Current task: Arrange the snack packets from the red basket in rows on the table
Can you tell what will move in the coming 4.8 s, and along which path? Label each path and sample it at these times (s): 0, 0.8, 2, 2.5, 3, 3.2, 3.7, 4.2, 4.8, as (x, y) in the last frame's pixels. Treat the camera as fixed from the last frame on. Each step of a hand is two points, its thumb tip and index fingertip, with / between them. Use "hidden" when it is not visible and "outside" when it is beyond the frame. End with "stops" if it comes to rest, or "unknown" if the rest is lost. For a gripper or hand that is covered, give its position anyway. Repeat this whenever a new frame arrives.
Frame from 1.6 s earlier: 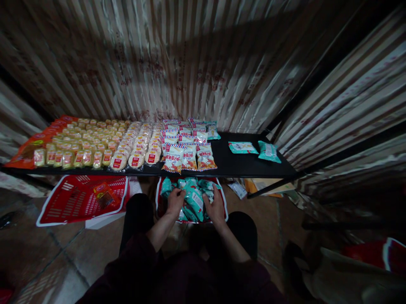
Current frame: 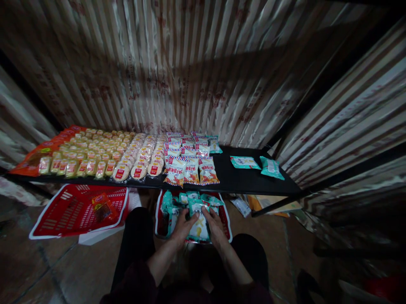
teal snack packet: (199, 221) (194, 219) (201, 210) (213, 220) (208, 210) (208, 214) (212, 207) (220, 194) (227, 181)
teal snack packet: hidden hidden hidden (177, 220) (180, 208) (178, 211) hidden hidden hidden
left hand: (198, 214)/(194, 211) (192, 205)/(189, 207) (198, 200)/(198, 204) (177, 221)/(172, 218) (180, 207)/(175, 200) (177, 214)/(174, 204) (196, 207)/(195, 202) (218, 190)/(216, 188) (224, 176)/(223, 175)
right hand: (203, 207)/(201, 206) (200, 207)/(197, 205) (208, 207)/(205, 207) (220, 215)/(219, 218) (214, 204)/(209, 207) (214, 210)/(212, 214) (219, 205)/(215, 206) (229, 193)/(224, 190) (233, 179)/(229, 177)

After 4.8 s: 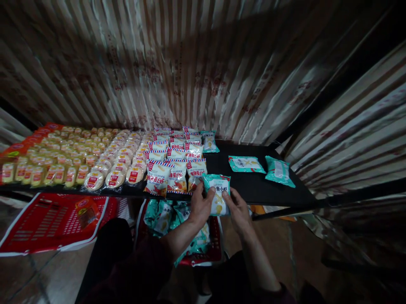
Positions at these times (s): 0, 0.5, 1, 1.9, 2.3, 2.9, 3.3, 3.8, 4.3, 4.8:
teal snack packet: (218, 193) (223, 174) (228, 161) (221, 148) (218, 145) (216, 145) (216, 144) (215, 143) (213, 143) (216, 145)
left hand: (214, 187)/(213, 185) (218, 167)/(218, 169) unknown
right hand: (224, 192)/(222, 186) (231, 180)/(231, 173) (232, 167)/(233, 162) (224, 151)/(225, 149) (221, 148)/(221, 147) (219, 150)/(220, 147) (217, 147)/(222, 144) unknown

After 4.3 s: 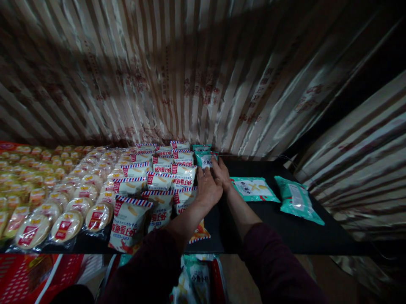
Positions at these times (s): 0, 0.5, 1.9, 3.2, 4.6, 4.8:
teal snack packet: (206, 162) (209, 167) (205, 173) stops
teal snack packet: (254, 189) (254, 189) (229, 226) (241, 285) outside outside
left hand: (217, 180)/(207, 168) (222, 192)/(217, 178) (234, 261)/(231, 237) unknown
right hand: (213, 157)/(212, 155) (229, 167)/(231, 161) (242, 250)/(241, 235) outside outside outside

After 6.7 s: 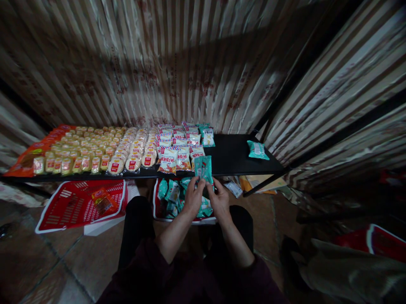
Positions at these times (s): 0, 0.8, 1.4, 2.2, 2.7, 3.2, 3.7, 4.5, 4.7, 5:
teal snack packet: (203, 171) (197, 178) (211, 173) (224, 150) (216, 144) (213, 143) stops
left hand: (203, 180)/(202, 177) (199, 180)/(199, 180) (210, 179)/(209, 177) (217, 163)/(217, 154) (219, 157)/(217, 152) (219, 156)/(216, 152) (218, 155)/(216, 151) (218, 153)/(217, 148) (219, 155)/(217, 150) (217, 155)/(216, 152)
right hand: (207, 183)/(206, 177) (210, 181)/(210, 176) (218, 176)/(218, 173) (228, 158)/(227, 157) (221, 150)/(220, 150) (218, 148)/(217, 149) (216, 149)/(217, 148) (217, 147)/(218, 144) stops

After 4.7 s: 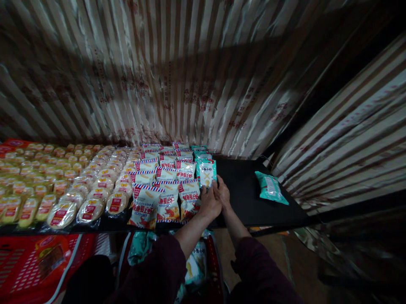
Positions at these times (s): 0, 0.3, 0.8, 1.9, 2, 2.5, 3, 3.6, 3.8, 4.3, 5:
right hand: (214, 181)/(215, 175) (214, 180)/(216, 174) (215, 181)/(215, 177) (221, 186)/(222, 181) (222, 188)/(222, 183) (202, 206)/(204, 197) (200, 207)/(208, 194) (194, 203)/(198, 191) (193, 203)/(196, 190) (195, 218)/(198, 204) (185, 278)/(185, 251)

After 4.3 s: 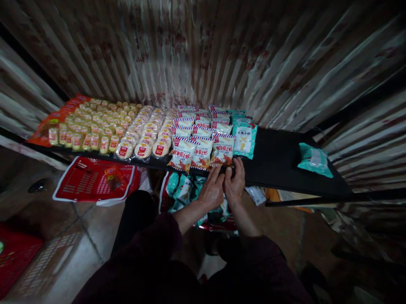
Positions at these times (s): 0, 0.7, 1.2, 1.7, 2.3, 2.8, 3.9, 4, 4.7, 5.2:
teal snack packet: hidden hidden hidden hidden (195, 212) (193, 217) (186, 211) (186, 211) (202, 203) (221, 206)
left hand: (221, 186)/(226, 175) (196, 191)/(205, 186) (192, 194)/(202, 191) (187, 197)/(197, 194) (193, 214)/(194, 202) (192, 228)/(196, 213) (173, 211)/(179, 200) (173, 210)/(179, 200) (187, 196)/(194, 189) (207, 193)/(217, 189)
right hand: (230, 169)/(233, 159) (221, 198)/(223, 184) (239, 218)/(239, 203) (229, 219)/(227, 205) (208, 218)/(209, 205) (202, 214)/(207, 201) (205, 213)/(203, 214) (206, 213)/(203, 215) (219, 212)/(216, 221) (230, 212)/(225, 202)

